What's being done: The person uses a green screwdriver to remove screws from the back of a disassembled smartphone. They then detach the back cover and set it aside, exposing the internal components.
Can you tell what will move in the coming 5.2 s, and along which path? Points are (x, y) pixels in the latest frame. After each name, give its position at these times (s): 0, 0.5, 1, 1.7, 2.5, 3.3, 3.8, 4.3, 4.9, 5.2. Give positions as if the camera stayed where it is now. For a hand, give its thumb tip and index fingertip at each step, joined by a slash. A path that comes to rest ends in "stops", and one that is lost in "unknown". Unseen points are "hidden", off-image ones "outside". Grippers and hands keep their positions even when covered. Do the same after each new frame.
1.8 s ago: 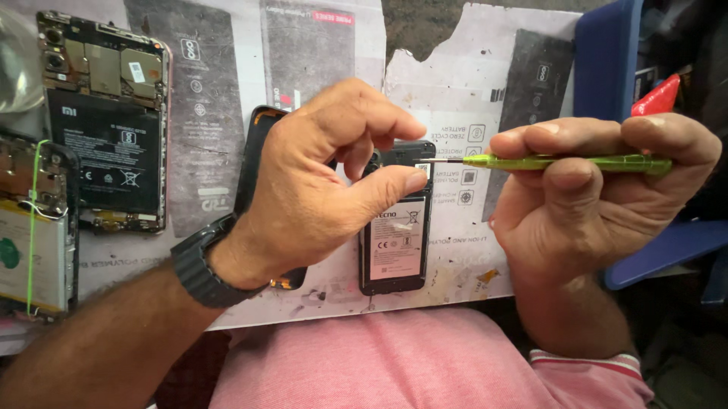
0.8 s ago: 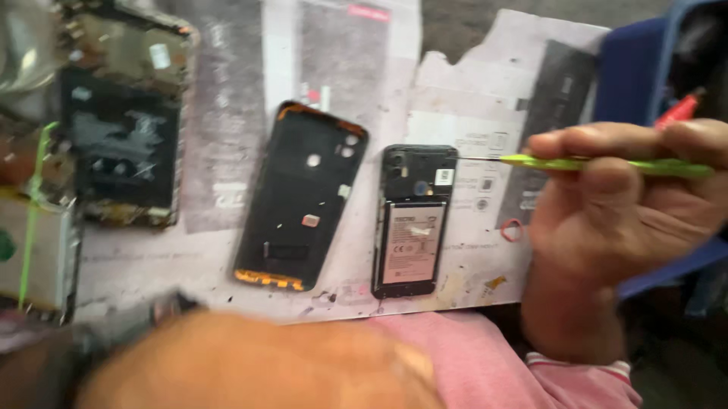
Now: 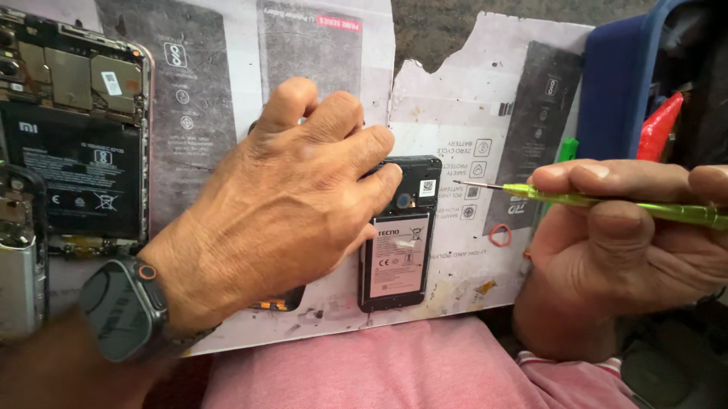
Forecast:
green precision screwdriver: (603, 203) (564, 191) (507, 204) (461, 215) (423, 222) (419, 230) (412, 233) (423, 217) (428, 218) (433, 215)
opened Tecno smartphone with silver battery: (399, 233) (399, 233) (399, 233) (389, 243) (388, 248) (387, 255) (386, 255) (387, 253) (390, 262) (391, 268)
left hand: (372, 213)/(366, 187) (361, 179)/(344, 190) (362, 202)/(342, 182) (349, 181)/(334, 183) (359, 204)/(348, 175) (365, 212)/(361, 164) (365, 212)/(356, 169) (370, 208)/(360, 163) (369, 212)/(362, 165) (366, 213)/(361, 166)
right hand: (614, 201)/(678, 158) (575, 189)/(642, 150) (505, 220)/(577, 175) (454, 219)/(509, 191) (425, 222)/(460, 198) (418, 220)/(452, 200) (410, 227)/(447, 200) (414, 213)/(459, 176) (416, 205)/(454, 180) (420, 202)/(468, 166)

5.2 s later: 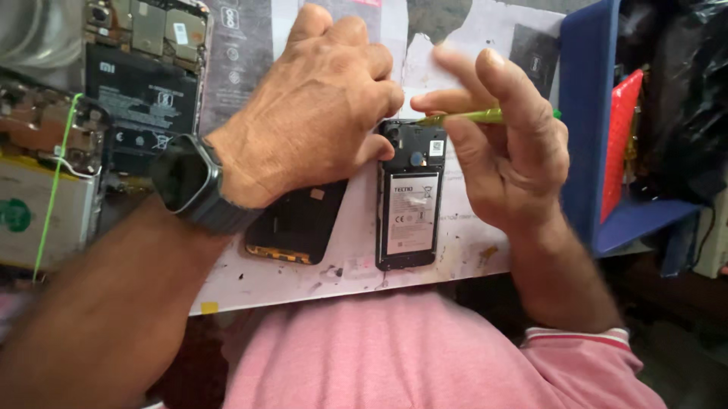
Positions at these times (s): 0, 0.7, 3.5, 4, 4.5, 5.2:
green precision screwdriver: (455, 118) (444, 124) (391, 179) (479, 144) (479, 135) (521, 137)
right hand: (441, 117)/(486, 57) (426, 123)/(465, 70) (412, 185)/(437, 141) (498, 159)/(559, 99) (485, 152)/(556, 88) (518, 159)/(617, 100)

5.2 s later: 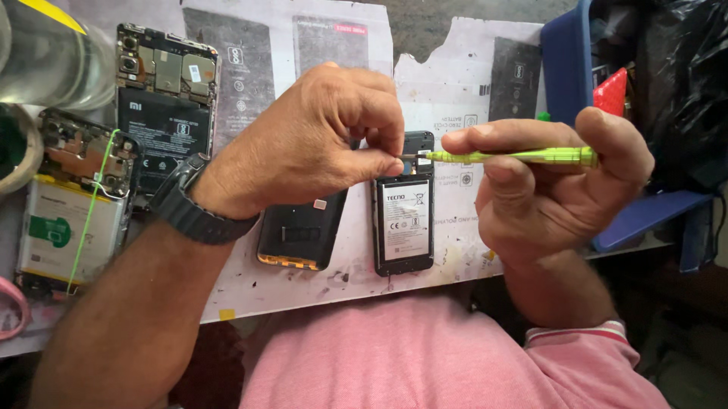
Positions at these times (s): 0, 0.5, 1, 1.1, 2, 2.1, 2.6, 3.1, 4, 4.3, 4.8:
green precision screwdriver: (500, 157) (495, 155) (500, 158) (501, 155) (507, 160) (525, 170) (518, 176) (505, 174) (475, 177) (477, 172) (480, 173)
left hand: (402, 169)/(384, 162) (405, 161)/(381, 161) (410, 165)/(380, 160) (411, 164)/(380, 161) (397, 165)/(391, 146) (392, 157)/(398, 135) (398, 166)/(406, 156) (400, 161)/(408, 152) (372, 156)/(406, 153) stops
right hand: (500, 177)/(586, 118) (492, 171)/(576, 112) (499, 176)/(586, 117) (495, 174)/(585, 113) (508, 174)/(598, 118) (525, 185)/(613, 134) (511, 184)/(580, 149) (498, 182)/(556, 151) (472, 186)/(509, 157) (478, 179)/(511, 150) (478, 176)/(500, 143)

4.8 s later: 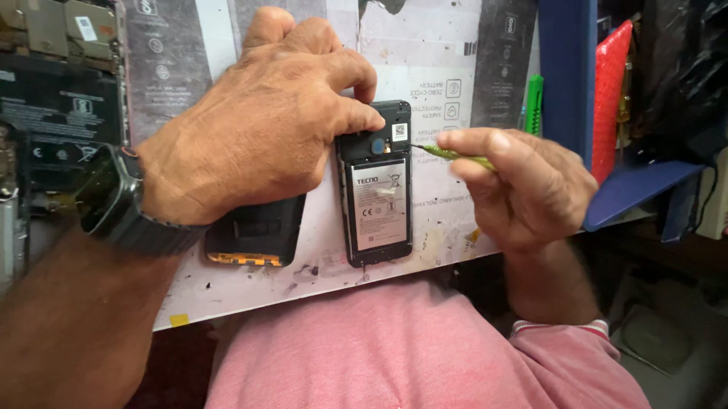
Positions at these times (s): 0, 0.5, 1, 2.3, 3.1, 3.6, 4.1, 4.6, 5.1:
green precision screwdriver: (461, 156) (461, 151) (460, 150) (522, 137) (513, 103) (498, 103) (508, 114) (478, 125) (471, 123)
opened Tecno smartphone with silver battery: (377, 184) (375, 185) (374, 185) (379, 186) (394, 163) (388, 165) (386, 167) (379, 172) (375, 173)
left hand: (333, 127)/(377, 126) (331, 130)/(378, 124) (331, 127)/(376, 125) (332, 133)/(378, 127) (375, 167)/(396, 122) (373, 167)/(392, 126) (369, 169)/(379, 129) (361, 159)/(366, 131) (361, 163)/(363, 129)
right hand: (459, 158)/(486, 120) (460, 152)/(493, 119) (460, 155)/(494, 115) (536, 141)/(615, 89) (514, 117)/(592, 51) (501, 115)/(569, 50) (511, 128)/(594, 66) (482, 138)/(547, 80) (472, 134)/(531, 77)

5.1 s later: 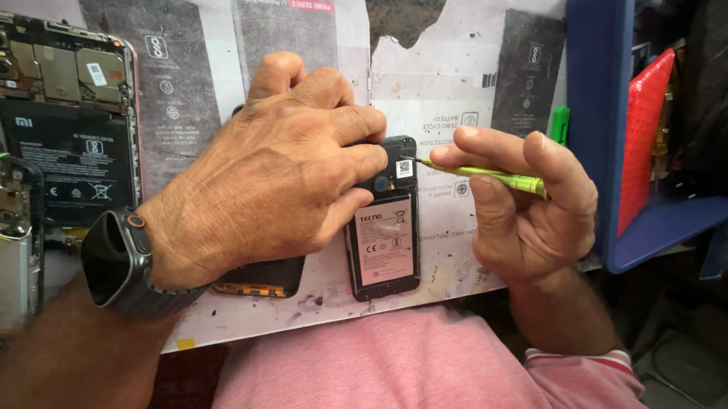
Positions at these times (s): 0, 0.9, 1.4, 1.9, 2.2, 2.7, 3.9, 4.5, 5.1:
green precision screwdriver: (480, 173) (447, 180) (452, 175) (451, 174) (451, 174) (459, 172) (452, 176) (446, 178) (489, 157)
left hand: (369, 203)/(372, 170) (355, 192)/(356, 180) (342, 173)/(371, 172) (341, 174)/(374, 171) (340, 175)/(373, 172) (340, 173)/(375, 168) (339, 171)/(371, 169) (340, 175)/(372, 168) (344, 175)/(374, 166)
right hand: (482, 180)/(540, 135) (445, 178)/(478, 143) (444, 180)/(481, 137) (447, 178)/(482, 133) (447, 178)/(486, 130) (451, 176)/(500, 119) (439, 168)/(486, 136) (426, 179)/(471, 134) (491, 158)/(559, 88)

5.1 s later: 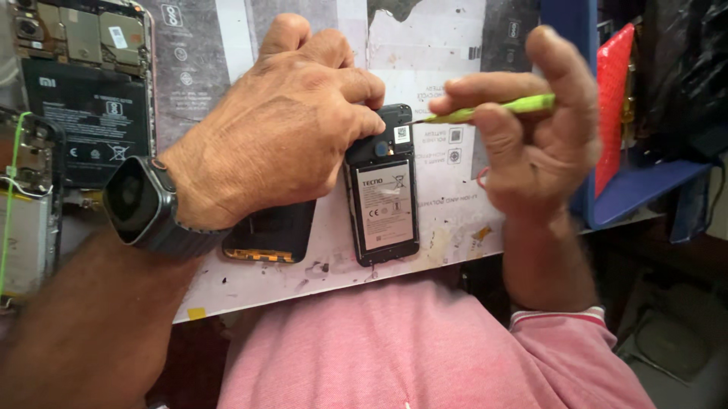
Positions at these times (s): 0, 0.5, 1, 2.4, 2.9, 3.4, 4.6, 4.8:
green precision screwdriver: (483, 111) (503, 143) (496, 138) (455, 156) (517, 155) hidden (440, 94) (437, 95)
opened Tecno smartphone with silver battery: (381, 184) (387, 182) (390, 180) (371, 189) (371, 189) (367, 155) (377, 145) (375, 146)
left hand: (346, 141)/(375, 133) (360, 136)/(389, 126) (366, 137)/(390, 123) unknown
right hand: (485, 114)/(544, 38) (503, 140)/(545, 84) (496, 145)/(541, 95) (495, 177)/(519, 135) (478, 160)/(480, 153) (384, 124)/(410, 120) (401, 105)/(408, 125) (397, 105)/(405, 123)

